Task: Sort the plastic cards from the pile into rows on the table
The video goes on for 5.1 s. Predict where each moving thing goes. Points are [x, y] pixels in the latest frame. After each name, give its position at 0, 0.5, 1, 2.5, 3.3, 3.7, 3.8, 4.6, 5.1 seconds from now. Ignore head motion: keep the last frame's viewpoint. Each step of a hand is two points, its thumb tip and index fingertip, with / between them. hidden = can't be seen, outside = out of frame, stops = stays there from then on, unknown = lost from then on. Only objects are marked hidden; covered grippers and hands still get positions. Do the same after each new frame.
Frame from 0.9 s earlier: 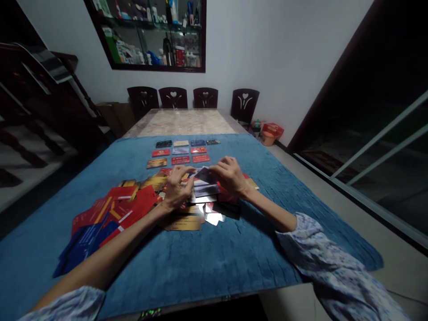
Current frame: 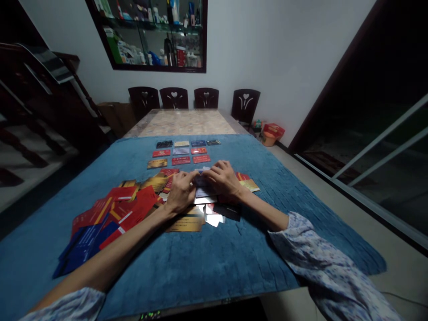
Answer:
stack of lavender plastic cards: [203, 179] [203, 179] [200, 175] [191, 165] [183, 153] stops
left hand: [192, 185]/[199, 176] [190, 185]/[198, 173] [189, 181]/[194, 170] [180, 174]/[186, 166] [174, 161]/[179, 154] [174, 157]/[178, 151] [174, 156]/[178, 151] [175, 157]/[178, 154] [173, 158]/[176, 155]
right hand: [206, 177]/[201, 174] [211, 179]/[205, 171] [211, 179]/[206, 169] [202, 171]/[195, 162] [194, 159]/[190, 153] [190, 156]/[188, 152] stops

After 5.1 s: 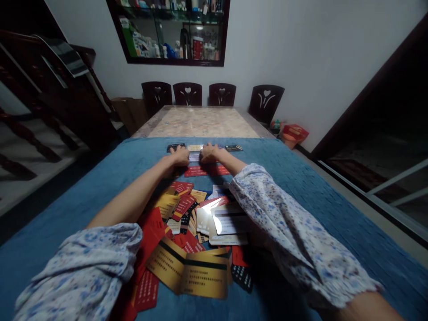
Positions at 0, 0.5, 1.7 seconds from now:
left hand: [185, 164]/[189, 159] [184, 165]/[188, 159] [204, 195]/[211, 189]
right hand: [205, 159]/[200, 157] [206, 160]/[202, 155] [238, 193]/[234, 194]

